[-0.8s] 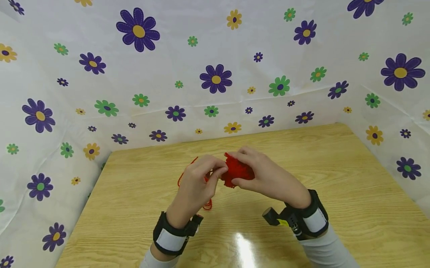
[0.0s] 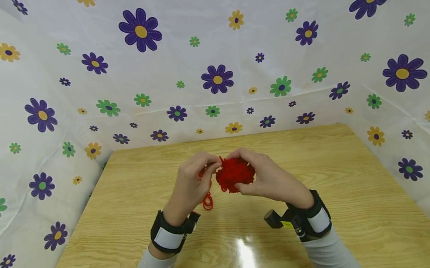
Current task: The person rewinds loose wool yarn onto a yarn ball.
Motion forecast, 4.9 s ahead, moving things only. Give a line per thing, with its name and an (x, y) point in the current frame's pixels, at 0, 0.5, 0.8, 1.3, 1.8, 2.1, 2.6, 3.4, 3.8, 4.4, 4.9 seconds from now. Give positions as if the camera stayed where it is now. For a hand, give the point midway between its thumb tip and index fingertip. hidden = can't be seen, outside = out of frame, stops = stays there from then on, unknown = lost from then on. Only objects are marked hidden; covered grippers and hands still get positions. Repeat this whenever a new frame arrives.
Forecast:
red yarn ball: (235, 174) (234, 179) (233, 172) (238, 153) (243, 144) (243, 146) (239, 163) (236, 169) (237, 160) (242, 150) (237, 156)
loose red yarn strand: (207, 195) (207, 195) (208, 198) (189, 173) (223, 200) (223, 198) (218, 193) (216, 199) stops
left hand: (214, 163) (211, 161) (214, 161) (224, 165) (230, 172) (224, 170) (214, 163) (211, 165) (221, 168) (223, 173) (217, 172)
right hand: (223, 171) (223, 173) (225, 166) (232, 148) (234, 140) (232, 143) (225, 159) (227, 163) (229, 156) (232, 147) (227, 151)

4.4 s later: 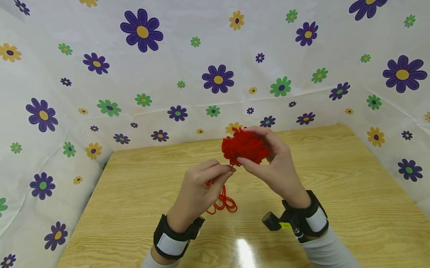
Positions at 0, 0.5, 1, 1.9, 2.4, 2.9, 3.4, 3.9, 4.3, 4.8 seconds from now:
red yarn ball: (245, 147) (240, 153) (235, 166) (234, 181) (235, 179) (235, 181) (238, 163) (243, 153) (243, 152) (239, 160)
loose red yarn strand: (224, 199) (222, 197) (217, 196) (213, 195) (214, 194) (214, 197) (219, 199) (222, 203) (222, 205) (217, 201)
left hand: (226, 171) (220, 170) (217, 169) (211, 166) (212, 165) (213, 164) (217, 166) (228, 172) (229, 175) (223, 173)
right hand: (234, 145) (230, 149) (223, 163) (222, 177) (223, 174) (226, 173) (232, 158) (234, 148) (233, 149) (227, 153)

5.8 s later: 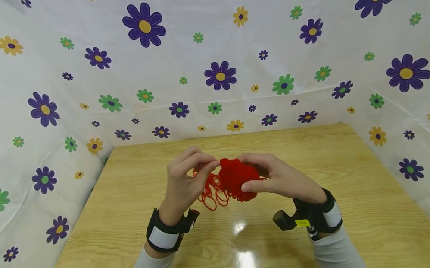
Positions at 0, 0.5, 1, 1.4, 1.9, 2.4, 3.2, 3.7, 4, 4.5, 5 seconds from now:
red yarn ball: (239, 179) (242, 165) (251, 144) (245, 143) (238, 163) (237, 177) (240, 166) (245, 152) (248, 146) (243, 154) (240, 175)
loose red yarn strand: (212, 191) (217, 192) (230, 195) (229, 197) (220, 195) (217, 194) (220, 195) (228, 197) (230, 200) (222, 199) (218, 194)
left hand: (212, 162) (218, 163) (239, 175) (234, 175) (222, 169) (218, 168) (217, 164) (234, 169) (235, 174) (227, 171) (220, 172)
right hand: (226, 172) (235, 160) (243, 143) (237, 141) (224, 160) (223, 174) (232, 160) (237, 149) (240, 145) (232, 152) (226, 174)

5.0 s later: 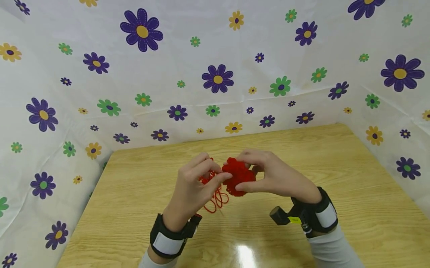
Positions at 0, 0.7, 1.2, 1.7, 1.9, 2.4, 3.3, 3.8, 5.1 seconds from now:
red yarn ball: (239, 176) (235, 192) (236, 184) (243, 168) (247, 156) (248, 144) (239, 169) (236, 184) (239, 171)
loose red yarn strand: (216, 196) (211, 197) (214, 198) (219, 199) (221, 201) (226, 202) (218, 195) (215, 196) (219, 200)
left hand: (219, 174) (217, 174) (218, 169) (221, 168) (227, 170) (234, 178) (220, 169) stops
right hand: (224, 176) (226, 188) (229, 176) (233, 162) (237, 153) (238, 142) (224, 168) (224, 181) (228, 165)

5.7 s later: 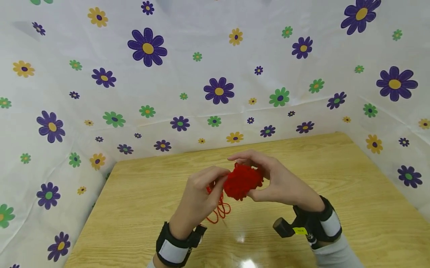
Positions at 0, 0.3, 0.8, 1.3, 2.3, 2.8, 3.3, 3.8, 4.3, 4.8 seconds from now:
red yarn ball: (243, 182) (242, 182) (239, 183) (241, 165) (240, 184) (240, 196) (239, 188) (242, 178) (251, 154) (247, 162)
loose red yarn strand: (220, 208) (219, 210) (220, 211) (228, 212) (224, 211) (218, 209) (221, 212) stops
left hand: (223, 175) (221, 175) (223, 177) (229, 178) (223, 181) (218, 178) (221, 178) (223, 179) (228, 182) (225, 182)
right hand: (230, 172) (228, 178) (229, 177) (235, 162) (228, 182) (229, 191) (234, 182) (237, 173) (244, 153) (235, 160)

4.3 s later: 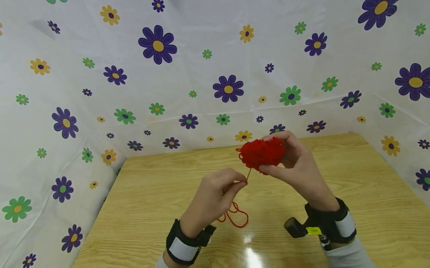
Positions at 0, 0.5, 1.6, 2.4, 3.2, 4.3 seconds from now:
red yarn ball: (261, 154) (257, 162) (251, 189) (251, 192) (252, 186) (260, 161)
loose red yarn strand: (234, 213) (232, 212) (228, 208) (226, 208) (227, 206) (223, 217)
left hand: (237, 181) (234, 181) (231, 180) (230, 178) (228, 177) (238, 184)
right hand: (254, 152) (244, 159) (237, 187) (241, 186) (239, 182) (253, 156)

